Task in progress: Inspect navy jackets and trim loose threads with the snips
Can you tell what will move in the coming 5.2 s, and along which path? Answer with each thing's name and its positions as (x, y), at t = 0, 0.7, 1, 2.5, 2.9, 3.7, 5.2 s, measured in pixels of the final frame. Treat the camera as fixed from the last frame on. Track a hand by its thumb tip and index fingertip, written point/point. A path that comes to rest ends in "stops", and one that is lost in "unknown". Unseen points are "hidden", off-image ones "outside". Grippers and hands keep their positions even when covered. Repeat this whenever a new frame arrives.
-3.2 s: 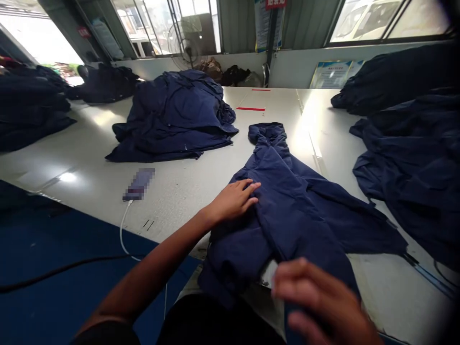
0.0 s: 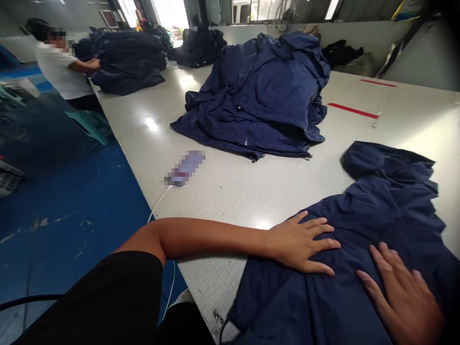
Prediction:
navy hooded jacket: (363, 264) (342, 282) (334, 282) (346, 306) (347, 313) (348, 319) (339, 334)
left hand: (336, 278)/(341, 246) (347, 255)/(332, 244) outside outside outside unknown

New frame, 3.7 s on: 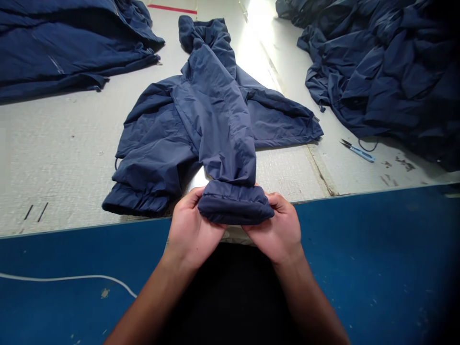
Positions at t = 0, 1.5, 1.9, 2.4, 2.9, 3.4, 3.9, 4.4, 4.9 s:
navy hooded jacket: (212, 120) (208, 126) (212, 127) (214, 138) (214, 137) (219, 146) (249, 203) (256, 151) hidden
right hand: (262, 197)/(260, 192) (258, 208)/(268, 188) (256, 221)/(267, 227) (265, 240)/(258, 247) (284, 164)/(286, 148) (277, 132)/(271, 132) (328, 261)/(309, 222) unknown

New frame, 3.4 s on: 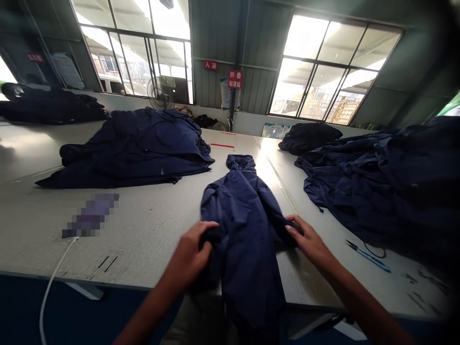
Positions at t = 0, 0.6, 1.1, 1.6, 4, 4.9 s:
navy hooded jacket: (244, 230) (265, 285) (271, 239) outside hidden hidden
navy hooded jacket: hidden hidden hidden hidden (238, 168) (258, 202)
left hand: (212, 243)/(221, 228) (228, 181)/(227, 178) (305, 154)/(298, 151) (370, 44)/(367, 37) (265, 199)/(268, 189) (238, 245)/(240, 226)
right hand: (285, 226)/(281, 224) outside/(332, 335) unknown

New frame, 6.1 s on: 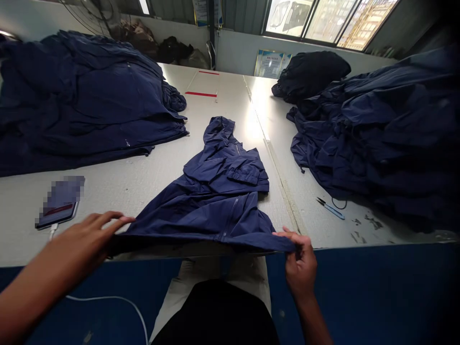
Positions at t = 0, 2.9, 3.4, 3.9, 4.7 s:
navy hooded jacket: (216, 201) (238, 209) (232, 214) (238, 158) (240, 165)
right hand: (283, 242)/(282, 241) (327, 262)/(308, 235) (285, 164)/(286, 156) unknown

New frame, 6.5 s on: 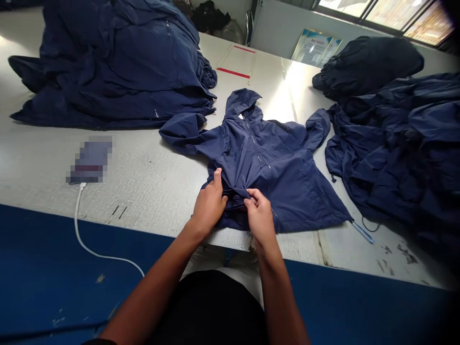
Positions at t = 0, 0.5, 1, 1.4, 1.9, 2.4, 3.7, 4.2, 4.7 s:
navy hooded jacket: (262, 172) (260, 170) (261, 171) (259, 175) (258, 178) (254, 178) (253, 191) (247, 193) (248, 183)
left hand: (224, 196)/(220, 171) (229, 195)/(231, 180) (244, 212)/(234, 183) (230, 215)/(233, 187) (232, 217)/(242, 198) (228, 222)/(235, 196) (163, 257)/(180, 240) (177, 241)/(193, 237) (227, 164)/(224, 146)
right hand: (244, 201)/(241, 194) (253, 198)/(250, 195) (245, 211)/(248, 205) (258, 207)/(255, 205) (251, 207)/(251, 210) (256, 212)/(253, 214) (220, 192)/(221, 196) (253, 183)/(249, 168) (281, 245)/(280, 229)

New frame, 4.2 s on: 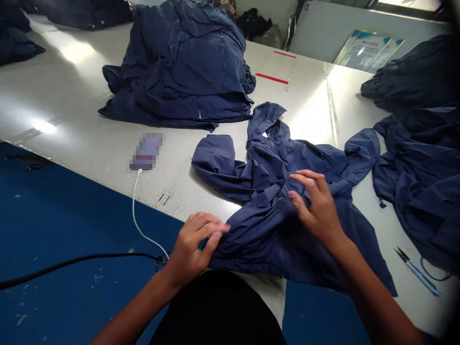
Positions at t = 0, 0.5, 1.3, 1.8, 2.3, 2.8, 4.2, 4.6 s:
navy hooded jacket: (284, 201) (284, 191) (302, 185) (307, 189) (309, 187) (300, 188) (311, 202) (323, 209)
left hand: (218, 234)/(229, 234) (261, 167)/(258, 150) (339, 225)/(323, 230) (328, 225)/(321, 214) (341, 231)/(321, 214) (326, 227)/(319, 230) (336, 243)/(334, 236) (353, 282)/(338, 217)
right hand: (293, 192)/(290, 176) (313, 262)/(314, 245) (339, 240)/(334, 233) (343, 236)/(343, 224) (351, 230)/(340, 230) (338, 234)/(325, 225) (349, 249)/(336, 235) (364, 271)/(362, 239)

